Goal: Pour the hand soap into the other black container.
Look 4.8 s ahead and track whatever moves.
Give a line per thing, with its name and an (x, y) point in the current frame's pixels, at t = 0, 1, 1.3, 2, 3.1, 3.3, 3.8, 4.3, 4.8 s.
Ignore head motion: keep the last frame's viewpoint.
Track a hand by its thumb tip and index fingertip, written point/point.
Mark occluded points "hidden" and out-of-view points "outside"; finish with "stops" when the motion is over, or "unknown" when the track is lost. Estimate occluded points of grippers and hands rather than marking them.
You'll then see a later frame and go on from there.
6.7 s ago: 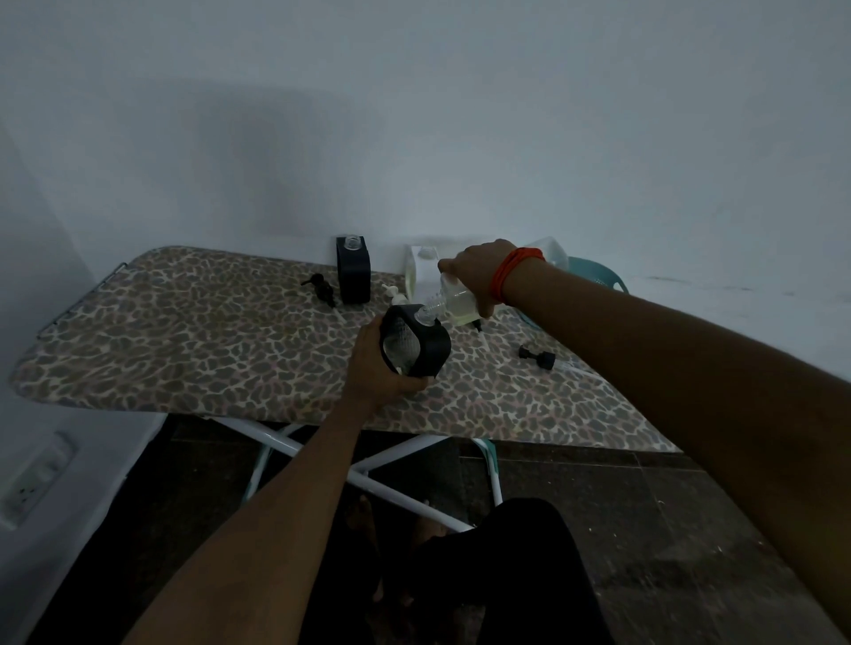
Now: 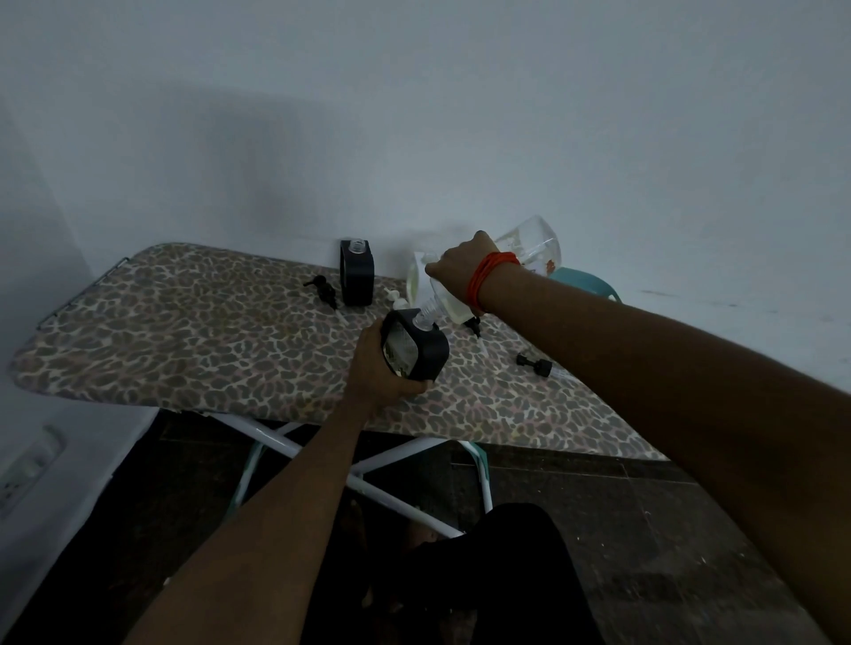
clear bottle labeled dish soap: (492, 270) (485, 260) (482, 257) (482, 256) (474, 247) (472, 245) stops
right hand: (467, 277)/(449, 270) (448, 278)/(436, 269) (448, 274)/(432, 267) (444, 275)/(441, 271) (431, 265)/(427, 269) (433, 265)/(428, 267) (431, 266)/(427, 269) (426, 263)/(422, 264) (426, 271)/(422, 272)

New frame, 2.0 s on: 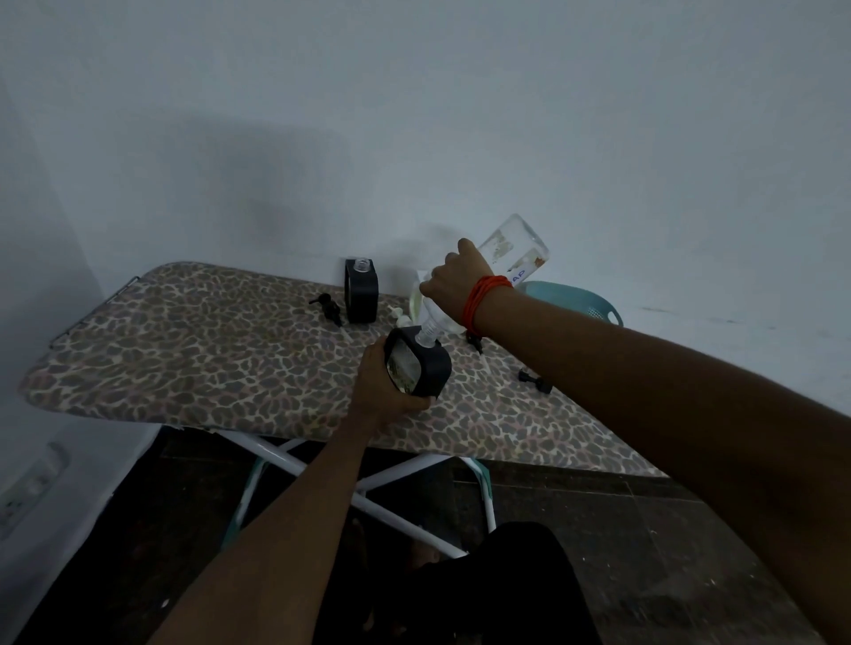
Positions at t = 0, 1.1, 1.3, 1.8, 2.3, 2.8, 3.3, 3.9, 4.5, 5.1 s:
clear bottle labeled dish soap: (484, 275) (476, 267) (475, 265) (472, 264) (470, 261) (468, 265) (469, 260) (477, 271) (554, 340) (582, 379)
right hand: (448, 294)/(444, 290) (435, 285)/(431, 288) (437, 285)/(431, 286) (435, 285)/(431, 288) (430, 282)/(426, 283) (430, 290)/(426, 291) (430, 282)/(425, 284) (436, 290)/(431, 288) (531, 338)/(556, 311) (573, 387)/(585, 356)

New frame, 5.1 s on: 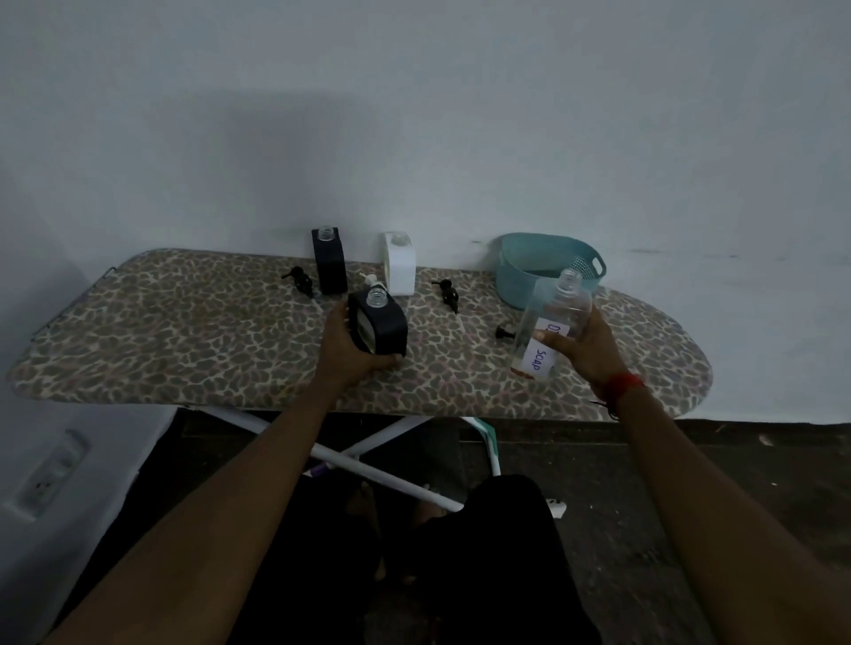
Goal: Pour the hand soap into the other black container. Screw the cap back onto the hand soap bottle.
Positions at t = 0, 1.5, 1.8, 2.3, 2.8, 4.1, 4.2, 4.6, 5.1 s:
black soap dispenser container with clear window: (378, 323) (474, 264) stops
clear bottle labeled dish soap: (551, 328) (549, 331) (549, 329) (550, 332) (465, 324) (467, 328) stops
black pump cap with long tube: (511, 335) (511, 335) (511, 335) (517, 335) (523, 336) (566, 89) (548, 110) (479, 256) (478, 266)
left hand: (399, 358)/(352, 306) (494, 293)/(457, 253) (491, 281)/(442, 244) (551, 351)/(549, 317) (472, 344)/(461, 315) (466, 377)/(441, 333) stops
right hand: (540, 338)/(554, 305) (538, 346)/(550, 316) (539, 348)/(549, 319) (548, 352)/(550, 324) (532, 340)/(532, 317) (556, 113)/(576, 82) (537, 135)/(556, 101) (472, 271)/(482, 250) (446, 281)/(470, 256)

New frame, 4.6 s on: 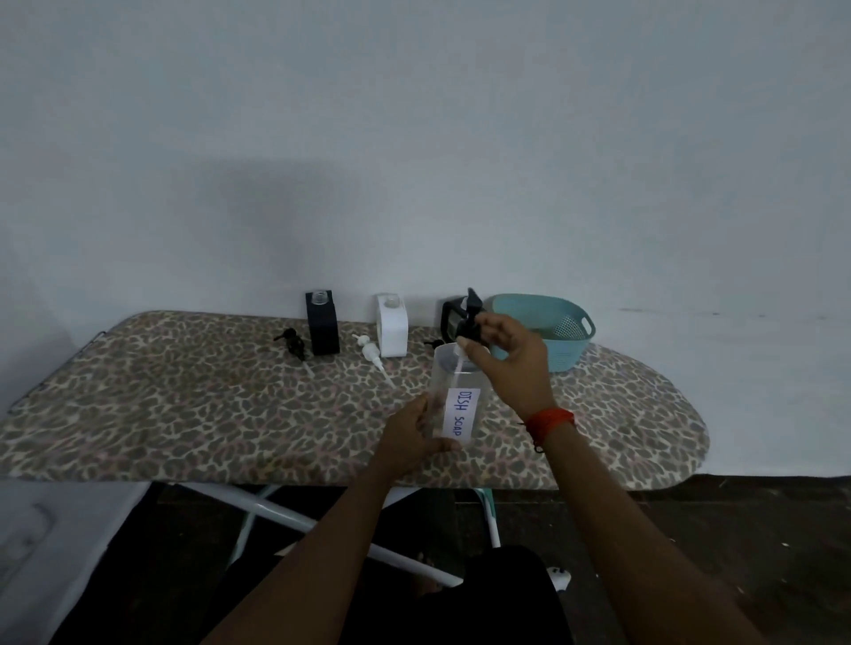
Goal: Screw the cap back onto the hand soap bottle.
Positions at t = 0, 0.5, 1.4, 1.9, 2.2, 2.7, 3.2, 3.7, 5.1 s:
clear bottle labeled dish soap: (459, 395) (457, 398) (459, 395) (460, 396) (455, 396) (455, 395) (456, 395) (467, 391) (568, 386)
black pump cap with long tube: (469, 328) (469, 337) (468, 338) (468, 340) (466, 339) (466, 342) (470, 339) (474, 337) (591, 334)
left hand: (459, 443)/(432, 396) (460, 441)/(433, 396) (462, 440)/(431, 395) (461, 442)/(435, 398) (462, 440)/(436, 397) (464, 440)/(441, 400) (463, 440)/(440, 402) (451, 444)/(438, 400) (325, 396)/(316, 375)
right hand: (463, 342)/(473, 320) (438, 351)/(461, 324) (460, 349)/(470, 335) (466, 354)/(470, 334) (436, 347)/(465, 325) (433, 346)/(471, 343) (443, 344)/(460, 335) (457, 415)/(471, 388) (395, 377)/(427, 347)

